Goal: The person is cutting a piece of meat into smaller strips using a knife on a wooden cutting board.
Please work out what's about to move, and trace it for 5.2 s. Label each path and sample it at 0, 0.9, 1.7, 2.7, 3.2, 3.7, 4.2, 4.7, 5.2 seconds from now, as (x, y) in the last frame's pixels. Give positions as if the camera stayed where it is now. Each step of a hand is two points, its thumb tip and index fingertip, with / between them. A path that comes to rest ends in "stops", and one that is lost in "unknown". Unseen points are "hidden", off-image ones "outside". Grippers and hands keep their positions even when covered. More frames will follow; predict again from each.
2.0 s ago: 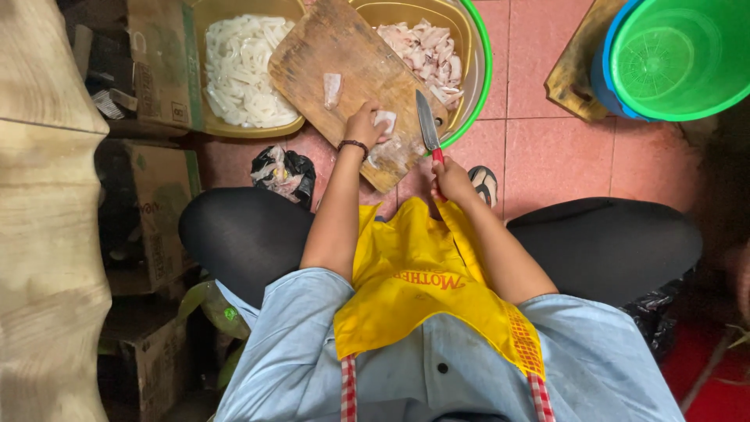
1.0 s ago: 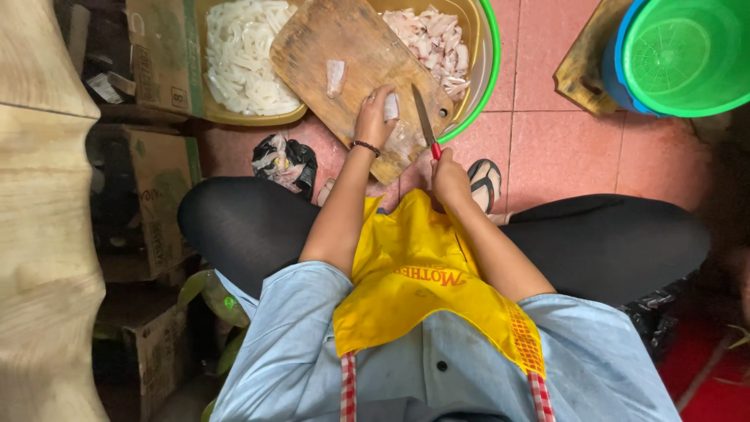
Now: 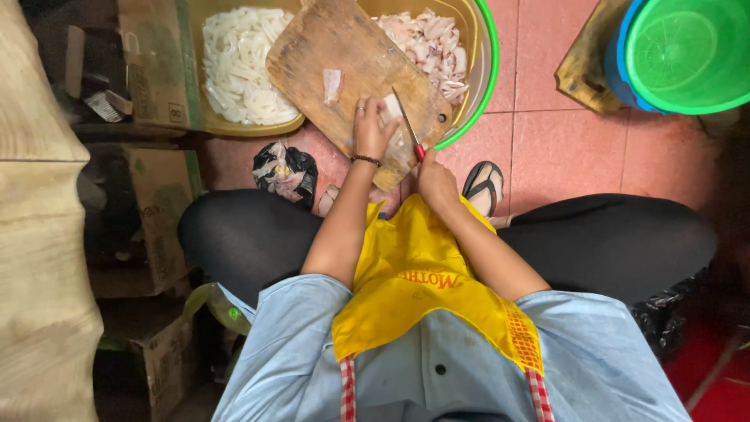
red-handled knife: (410, 127) (399, 110) (414, 136) (406, 125) (410, 135) (413, 138) (407, 134) stops
right hand: (421, 163)/(430, 159) (416, 146)/(418, 144) (426, 179)/(433, 164) (418, 165)/(428, 161) (419, 179)/(430, 168) (428, 182)/(437, 177) (422, 176)/(431, 170) (417, 173)/(426, 170) (424, 169)/(429, 165)

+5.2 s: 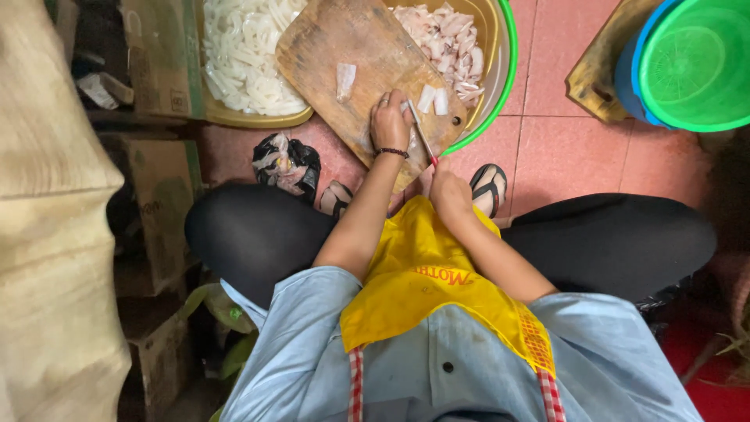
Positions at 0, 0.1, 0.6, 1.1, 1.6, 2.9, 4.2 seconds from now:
red-handled knife: (423, 136) (423, 136) (427, 140) (428, 134) (425, 136) (412, 116) (429, 128)
right hand: (439, 171)/(443, 167) (434, 183)/(445, 169) (446, 186)/(451, 180) (438, 173)/(447, 172) (436, 172)/(443, 164) (432, 155)/(438, 151) (439, 167)/(449, 165)

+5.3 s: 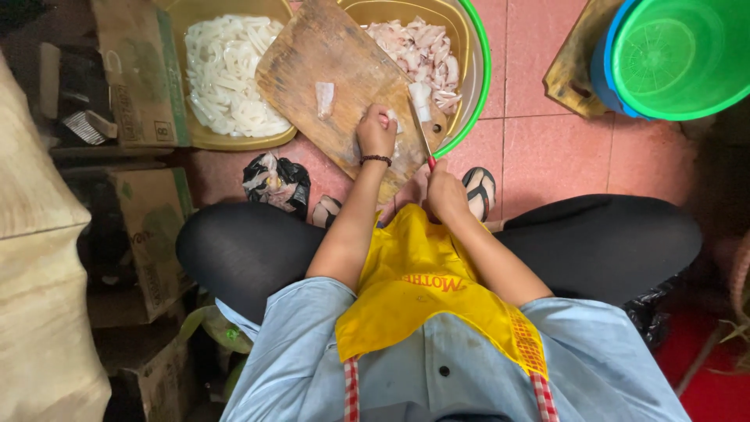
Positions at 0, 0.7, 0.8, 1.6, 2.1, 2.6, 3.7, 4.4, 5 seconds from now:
red-handled knife: (422, 134) (399, 123) (397, 118) (417, 138) (410, 140) (406, 137) (406, 144) (411, 154) (408, 152)
left hand: (393, 120)/(387, 113) (391, 121)/(387, 116) (391, 121)/(386, 113) (392, 121)/(385, 110) (392, 122)/(387, 115) (393, 123)/(388, 115) (392, 127)/(387, 118) (377, 119)/(373, 111) (390, 134)/(387, 123)
right hand: (429, 176)/(439, 173) (411, 160)/(418, 151) (408, 154)/(416, 151) (430, 172)/(439, 170) (425, 173)/(434, 169) (422, 171)/(430, 165) (422, 178)/(427, 173) (426, 187)/(434, 184) (417, 186)/(428, 184)

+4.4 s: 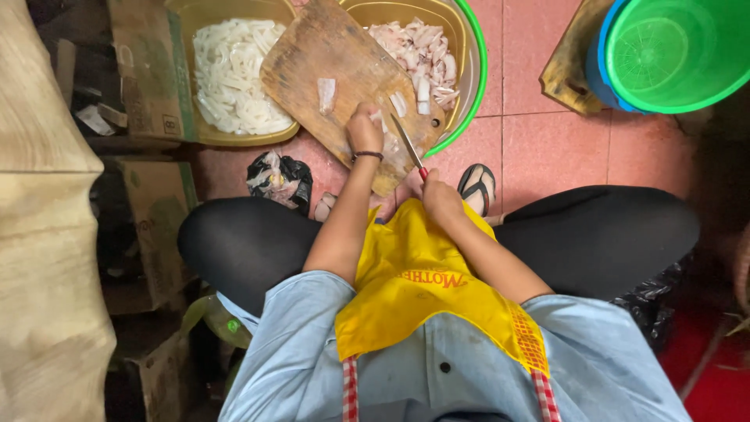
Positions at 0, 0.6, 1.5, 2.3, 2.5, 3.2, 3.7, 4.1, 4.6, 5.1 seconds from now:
red-handled knife: (409, 148) (405, 145) (420, 121) (437, 119) (437, 119) (437, 119) (416, 126) (412, 137) (423, 109) (405, 130)
pale piece of meat: (376, 116) (388, 125) (390, 138) hidden hidden hidden hidden hidden hidden hidden
pale tapered piece of meat: (326, 94) (326, 94) (326, 94) (326, 94) (326, 94) (326, 94) (337, 95) (346, 104) (383, 116) (386, 116)
left hand: (377, 117)/(373, 109) (390, 131)/(387, 121) (385, 122)/(383, 120) (365, 80)/(351, 34) (345, 82)/(333, 41) (335, 102)/(317, 62) (338, 105)/(338, 83) (352, 111)/(342, 98) (386, 120)/(380, 101) (390, 120)/(386, 104)
right hand: (426, 183)/(434, 181) (417, 183)/(428, 180) (430, 154)/(433, 153) (443, 110)/(457, 86) (467, 87)/(477, 51) (473, 111)/(483, 77) (434, 158)/(445, 144) (435, 166)/(447, 155) (440, 152)/(445, 145) (425, 168)/(432, 164)

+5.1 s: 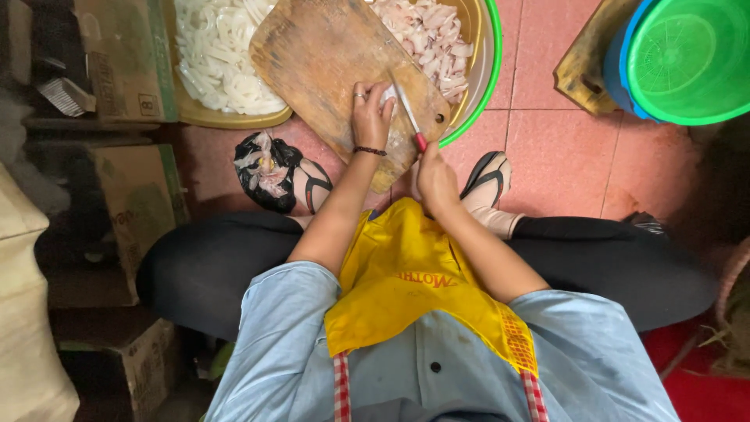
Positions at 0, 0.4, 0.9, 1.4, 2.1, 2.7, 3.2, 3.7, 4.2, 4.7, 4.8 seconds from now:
red-handled knife: (409, 115) (401, 106) (411, 113) (403, 108) (401, 104) (409, 116) (391, 89) (421, 115) (401, 108) (416, 147) (419, 142)
right hand: (426, 156)/(433, 152) (419, 151)/(422, 146) (423, 157)/(433, 153) (414, 156)/(422, 152) (418, 147)/(422, 146) (427, 158)/(434, 149) (414, 133)/(417, 130) (435, 156)/(442, 152) (421, 149)/(426, 145) (427, 194)/(439, 183) (426, 189)/(441, 178)

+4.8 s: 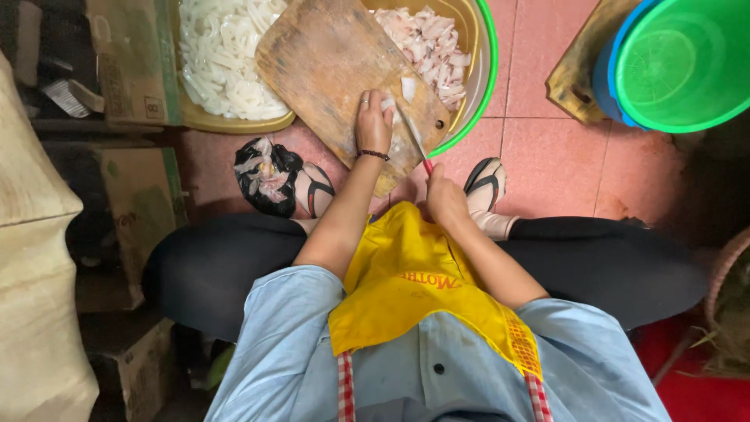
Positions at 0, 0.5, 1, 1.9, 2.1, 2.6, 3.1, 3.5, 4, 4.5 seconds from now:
red-handled knife: (417, 142) (404, 128) (403, 125) (402, 131) (402, 127) (405, 126) (408, 124) stops
right hand: (424, 190)/(438, 179) (421, 171)/(427, 166) (415, 169)/(421, 164) (419, 173)/(426, 167) (413, 172)/(423, 163) (416, 168)/(426, 166) (419, 164)/(430, 160) (415, 165)/(426, 161) (421, 168)/(429, 161) (422, 173)/(432, 169)

